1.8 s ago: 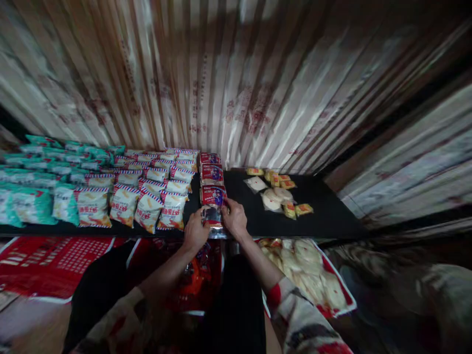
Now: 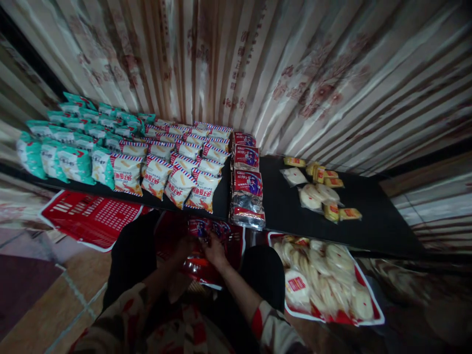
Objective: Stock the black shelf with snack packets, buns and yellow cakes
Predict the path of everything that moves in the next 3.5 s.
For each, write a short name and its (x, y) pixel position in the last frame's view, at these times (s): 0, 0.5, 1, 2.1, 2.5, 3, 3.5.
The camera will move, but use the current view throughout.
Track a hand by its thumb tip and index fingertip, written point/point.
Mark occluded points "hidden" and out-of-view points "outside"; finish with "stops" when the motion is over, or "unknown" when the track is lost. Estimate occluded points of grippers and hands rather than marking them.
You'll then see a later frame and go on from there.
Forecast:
red and silver snack packet: (198, 232) (197, 235) (197, 240) (242, 230) (273, 192) (256, 159) (251, 164)

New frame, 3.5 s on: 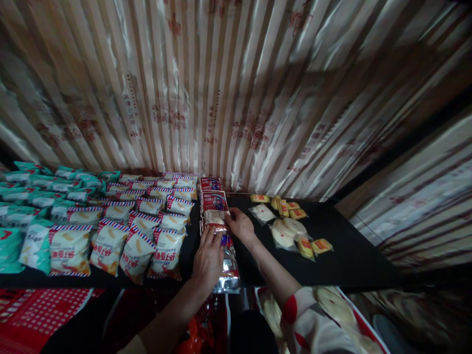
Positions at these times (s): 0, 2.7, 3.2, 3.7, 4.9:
red and silver snack packet: hidden (167, 311) (164, 319) (153, 334) (216, 240)
right hand: (227, 214)/(227, 211) (170, 317)/(172, 301) (166, 320)/(165, 316) outside (232, 250)/(228, 236)

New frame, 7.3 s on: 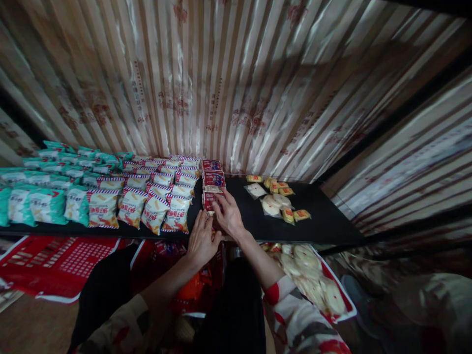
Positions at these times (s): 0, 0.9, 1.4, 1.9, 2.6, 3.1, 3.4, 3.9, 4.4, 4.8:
red and silver snack packet: (212, 207) (224, 225) stops
red and silver snack packet: hidden (171, 255) (172, 256) (169, 257) (191, 262) (221, 201) (219, 186) (215, 186) stops
right hand: (216, 203)/(214, 195) (179, 259)/(178, 246) (179, 255)/(176, 249) (176, 259)/(174, 258) (201, 268)/(196, 269) (228, 197)/(228, 202) (226, 185)/(226, 184) (226, 187)/(224, 182) (222, 188)/(224, 183) (209, 184)/(210, 176)

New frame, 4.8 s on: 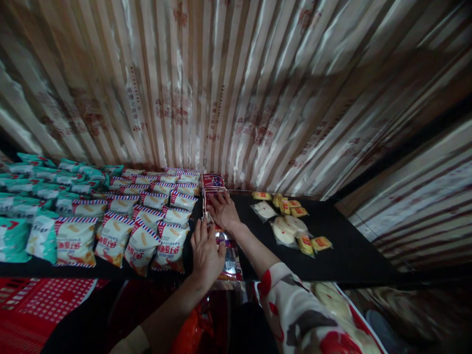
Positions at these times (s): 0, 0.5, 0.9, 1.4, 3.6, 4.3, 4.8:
red and silver snack packet: hidden hidden hidden hidden (151, 319) (193, 338) (228, 208)
left hand: (219, 241)/(215, 225) (237, 257)/(228, 232) (237, 258)/(226, 234) (236, 258)/(227, 233) (154, 316)/(154, 310) outside/(194, 319) (222, 243)/(220, 220)

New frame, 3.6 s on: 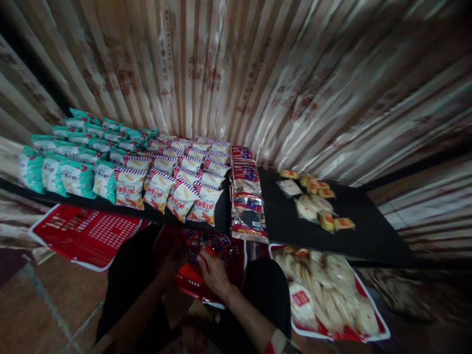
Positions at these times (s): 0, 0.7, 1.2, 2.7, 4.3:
red and silver snack packet: (193, 252) (238, 249) (264, 176) (246, 160) (245, 160)
left hand: (193, 251)/(190, 248) (243, 272)/(239, 252) (260, 205)/(259, 186) (253, 181)/(249, 169) (205, 260)/(210, 251)
right hand: (200, 258)/(197, 264) (265, 257)/(258, 244) (278, 175)/(278, 170) (244, 160)/(245, 155) (214, 262)/(205, 257)

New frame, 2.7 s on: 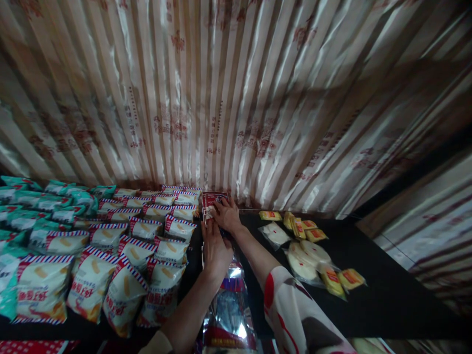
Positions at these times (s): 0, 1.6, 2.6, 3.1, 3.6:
left hand: (224, 240)/(218, 222) outside unknown
right hand: (212, 210)/(214, 203) outside (149, 337)/(146, 338) outside outside

